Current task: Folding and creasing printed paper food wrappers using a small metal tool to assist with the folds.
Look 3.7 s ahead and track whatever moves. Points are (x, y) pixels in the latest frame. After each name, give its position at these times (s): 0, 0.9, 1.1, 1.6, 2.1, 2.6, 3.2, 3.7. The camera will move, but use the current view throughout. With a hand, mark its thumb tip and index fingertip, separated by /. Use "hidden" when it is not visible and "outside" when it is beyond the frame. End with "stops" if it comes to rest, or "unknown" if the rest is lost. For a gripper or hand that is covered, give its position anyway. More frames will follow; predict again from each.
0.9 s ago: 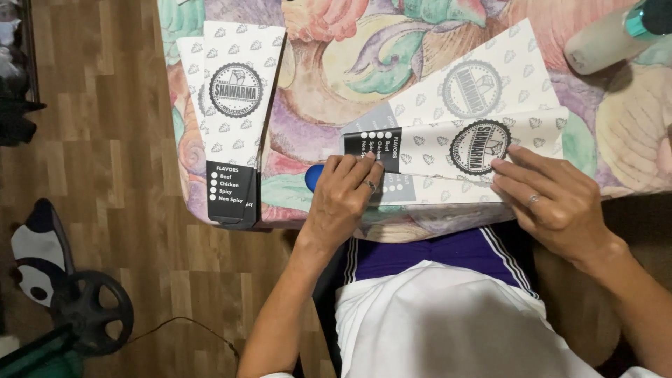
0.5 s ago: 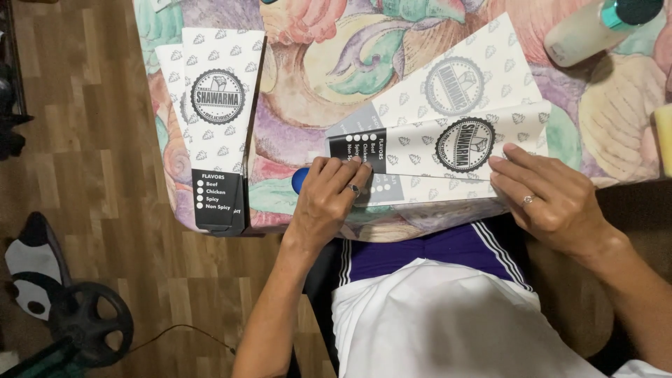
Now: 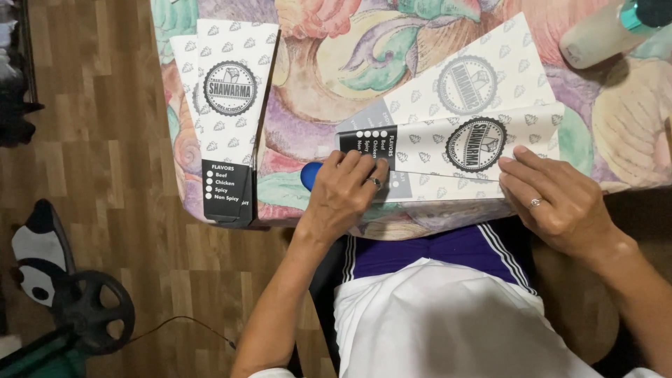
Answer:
small round blue metal tin: (311, 175) (311, 175) (311, 175) (409, 138) (348, 142) (491, 116) (482, 41) (462, 24)
printed shawarma paper wrapper: (458, 148) (458, 146) (472, 141) (442, 146) (463, 143) (455, 143) stops
left hand: (375, 160)/(382, 163) (444, 221)/(441, 165) (431, 213)/(433, 174) (410, 201)/(427, 177) (418, 201)/(432, 188) (394, 187)/(443, 166) (403, 177)/(422, 147) (376, 152)/(394, 150)
right hand: (503, 182)/(504, 179) (524, 184)/(483, 172) (401, 163)/(381, 154) (406, 154)/(401, 149) (336, 148)/(339, 142) (482, 142)/(470, 118) (468, 51)/(471, 36) (466, 102)/(475, 77)

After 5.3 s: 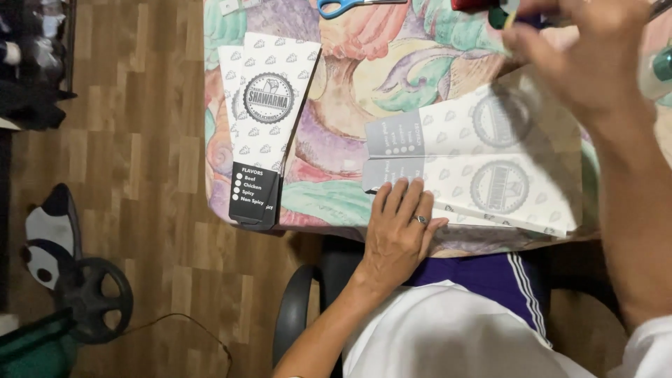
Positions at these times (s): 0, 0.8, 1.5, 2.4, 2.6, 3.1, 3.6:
left hand: (447, 217)/(431, 196) (467, 220)/(458, 207) (465, 223)/(461, 218) (477, 230)/(468, 199) (476, 230)/(468, 198) (475, 225)/(466, 201) (496, 218)/(475, 187)
right hand: (503, 22)/(539, 2) (368, 174)/(357, 161) (369, 174)/(368, 168) (502, 173)/(496, 152) (476, 181)/(468, 157) (461, 185)/(451, 168) (493, 182)/(493, 172)

